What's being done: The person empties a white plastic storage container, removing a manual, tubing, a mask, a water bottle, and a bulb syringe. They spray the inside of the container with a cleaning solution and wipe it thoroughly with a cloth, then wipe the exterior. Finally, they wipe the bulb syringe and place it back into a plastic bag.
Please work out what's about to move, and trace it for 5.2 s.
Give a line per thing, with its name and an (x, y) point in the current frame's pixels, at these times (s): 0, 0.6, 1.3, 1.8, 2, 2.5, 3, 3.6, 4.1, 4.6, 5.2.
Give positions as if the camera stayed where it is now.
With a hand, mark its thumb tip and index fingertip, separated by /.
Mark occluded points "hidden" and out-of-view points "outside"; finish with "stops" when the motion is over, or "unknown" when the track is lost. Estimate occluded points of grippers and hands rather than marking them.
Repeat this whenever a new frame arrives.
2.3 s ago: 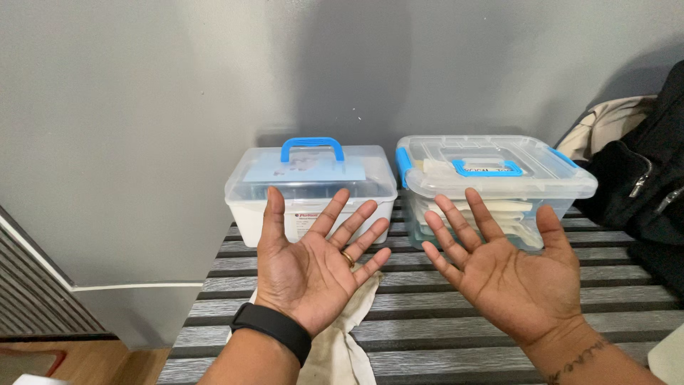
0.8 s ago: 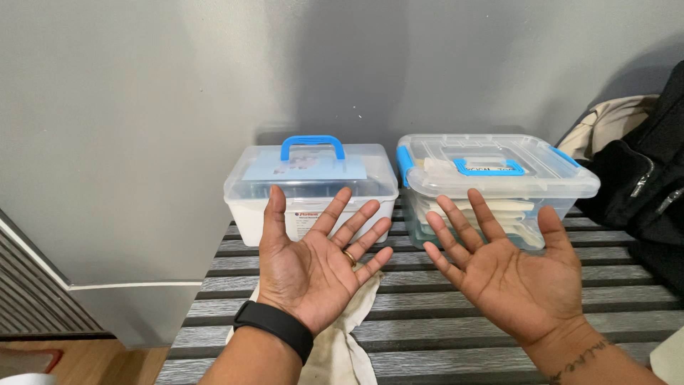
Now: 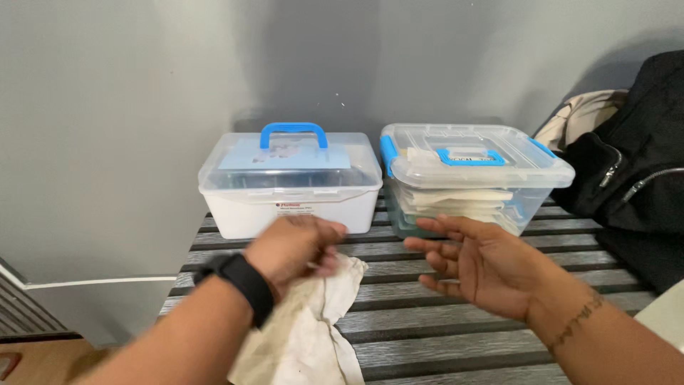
white plastic box with clear hinged lid: (291, 187) (298, 186) (290, 186) (289, 182) (297, 179) (314, 188) (308, 181) (300, 186) (302, 188) (292, 165) (291, 154)
light blue instruction booklet: (286, 156) (286, 156) (286, 156) (286, 156) (286, 156) (286, 156) (286, 156) (286, 156) (286, 156) (286, 156) (307, 146)
left hand: (341, 228)/(347, 230) (234, 173)/(223, 189) (234, 166)/(229, 185) (259, 199)/(211, 154) (262, 199)/(212, 156) (252, 166)/(199, 136) (245, 106)/(227, 84) (247, 122)/(246, 116) (256, 129)/(256, 118) (250, 119)/(250, 111) (297, 180)/(298, 155)
right hand: (447, 218)/(421, 229) (388, 166)/(387, 204) (330, 194)/(328, 214) (344, 184)/(336, 197) (347, 189)/(339, 201) (354, 153)/(341, 161) (368, 134)/(358, 121) (370, 170)/(371, 152) (363, 168)/(359, 160) (357, 158)/(357, 159) (337, 186)/(354, 150)

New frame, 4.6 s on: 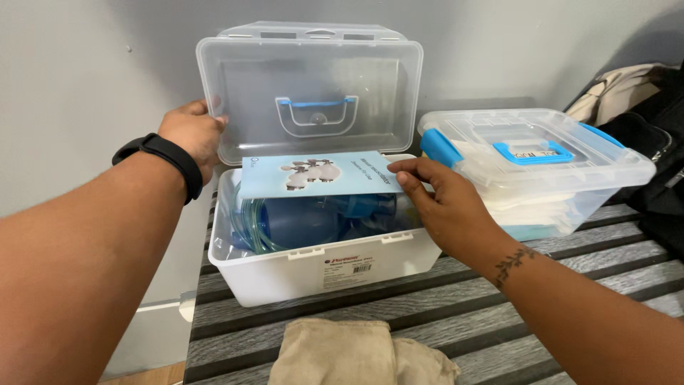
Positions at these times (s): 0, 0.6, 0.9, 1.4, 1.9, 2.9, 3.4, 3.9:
white plastic box with clear hinged lid: (321, 219) (346, 228) stops
light blue instruction booklet: (318, 174) (335, 178) (351, 130) (474, 87) (500, 233) (546, 345) stops
nebulizer mask with green tubing: (353, 209) (353, 209) (353, 209) (353, 209) (353, 209) (470, 168) (422, 174) (390, 181)
left hand: (223, 115)/(221, 101) (310, 214)/(304, 170) (290, 137)/(296, 125) (394, 125)/(401, 125) (400, 205)/(403, 206) (440, 203)/(421, 149) (313, 162)/(248, 157) (279, 176)/(266, 176)
right hand: (396, 176)/(390, 172) (369, 218)/(384, 159) (394, 167)/(401, 116) (510, 133)/(477, 128) (547, 244)/(526, 233) (554, 185)/(486, 202) (506, 161)/(441, 179) (494, 169)/(445, 197)

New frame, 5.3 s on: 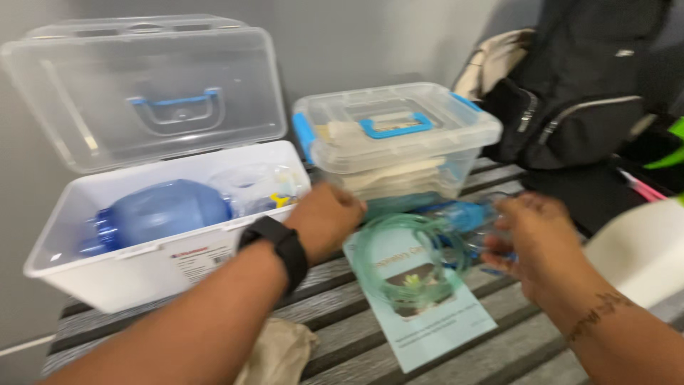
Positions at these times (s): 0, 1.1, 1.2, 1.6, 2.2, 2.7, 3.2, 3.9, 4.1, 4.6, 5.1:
nebulizer mask with green tubing: (454, 230) (497, 249) stops
blue resuscitator bulb: (166, 214) (179, 188) (174, 183) (115, 158) (127, 112) (409, 132) (471, 177) (441, 222) (440, 219) (385, 213) (385, 213)
clear bag of white airway tubes: (244, 184) (244, 184) (244, 184) (254, 170) (319, 112) (476, 197) (484, 253) (510, 180) (484, 195) (492, 204) (492, 204)
left hand: (360, 208)/(349, 222) (181, 218)/(168, 149) (178, 214)/(162, 139) (135, 198)/(103, 108) (174, 159)/(98, 58) (403, 187)/(402, 86) (433, 231)/(454, 140) (416, 265)/(409, 182) (391, 218)/(390, 188) (266, 229)/(251, 218) (302, 227)/(274, 235)
right hand: (500, 201)/(513, 202) (273, 230)/(264, 216) (270, 231)/(261, 217) (273, 201)/(269, 133) (327, 102)/(339, 87) (496, 182)/(483, 190) (497, 238)/(494, 242) (533, 170)/(524, 200) (507, 184)/(532, 206) (380, 192)/(376, 155) (329, 234)/(304, 208)

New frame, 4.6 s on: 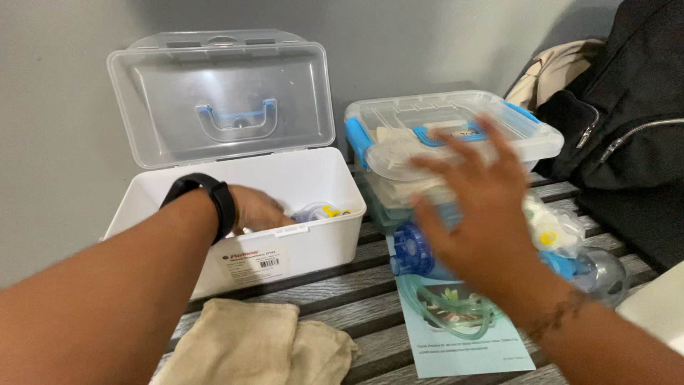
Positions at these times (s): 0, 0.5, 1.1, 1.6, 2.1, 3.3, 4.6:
clear face mask with yellow ring: (324, 213) (324, 213) (322, 215) (312, 165) (323, 200) (540, 189) (549, 226)
long sealed pouch with blue-capped part: hidden hidden hidden (285, 217) (283, 218) (467, 160) (492, 186)
left hand: (301, 230)/(286, 217) (336, 231)/(307, 236) (320, 232)/(317, 221) (295, 143)/(304, 153) (263, 245)/(240, 224) (468, 153)/(439, 129) (433, 101)/(421, 103)
right hand: (419, 205)/(417, 167) (363, 242)/(341, 214) (369, 253)/(341, 213) (342, 217)/(375, 160) (334, 227)/(331, 218) (575, 190)/(545, 196) (568, 240)/(613, 210)

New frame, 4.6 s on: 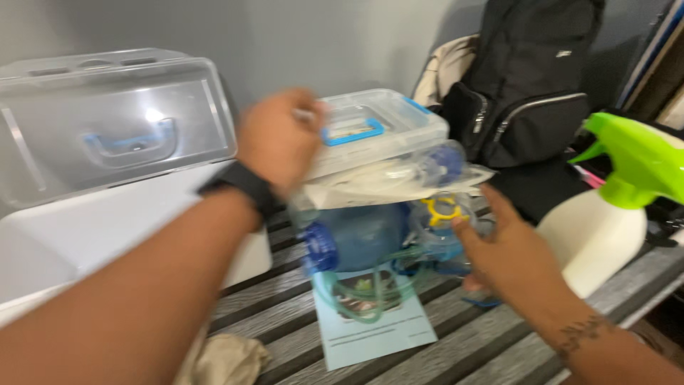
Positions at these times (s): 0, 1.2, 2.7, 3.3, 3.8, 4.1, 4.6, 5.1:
clear packet of white gauze: hidden (186, 255) (403, 161) (432, 311) (426, 327) stops
white spray bottle with green trigger: (598, 222) (598, 222) (598, 222) (598, 222) (598, 222) (598, 222) (601, 208) (249, 235)
left hand: (317, 114)/(311, 116) (176, 288)/(179, 268) (245, 231)/(250, 243) (244, 181)/(245, 183) (325, 201)/(323, 201) (382, 204)/(378, 202) (388, 211)/(382, 210) (306, 143)/(223, 65)
right hand: (457, 227)/(492, 195) (221, 261)/(210, 249) (401, 190)/(406, 183) (443, 346)/(462, 287) (533, 284)/(576, 246) (626, 208)/outside (607, 138)/(620, 139) (244, 126)/(284, 124)

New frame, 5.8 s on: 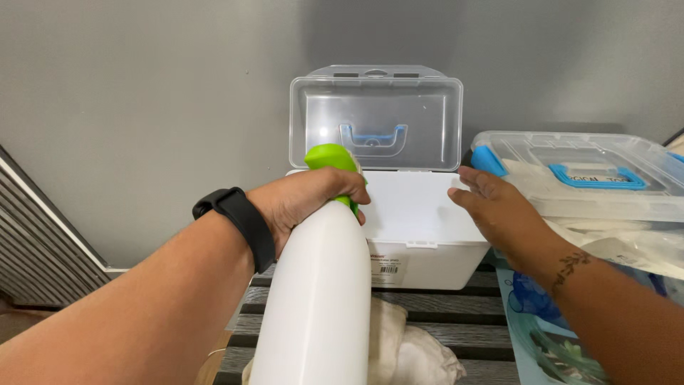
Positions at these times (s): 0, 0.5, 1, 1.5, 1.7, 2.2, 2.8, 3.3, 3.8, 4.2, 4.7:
white spray bottle with green trigger: (318, 278) (324, 221) (394, 254) (640, 293) outside outside outside hidden hidden hidden hidden
stained off-white cloth: (395, 351) (395, 351) (395, 351) (395, 351) (384, 345) (414, 341) (437, 196) (396, 237) (348, 232) (321, 218) (331, 232)
left hand: (369, 196)/(365, 201) (342, 111)/(340, 125) (431, 127)/(420, 148) (614, 213)/(537, 202) (433, 364)/(404, 301) (493, 305)/(481, 292) (465, 157)/(485, 156) (366, 162)/(374, 171) (273, 189)/(283, 196) (141, 152)/(177, 149) (187, 250)/(175, 229)
right hand: (450, 192)/(460, 174) (460, 215)/(470, 198) (433, 216)/(432, 196) (623, 274)/(619, 241) outside outside outside (466, 180)/(485, 173) (332, 181)/(338, 196) (423, 132)/(437, 97) (432, 190)/(441, 174)

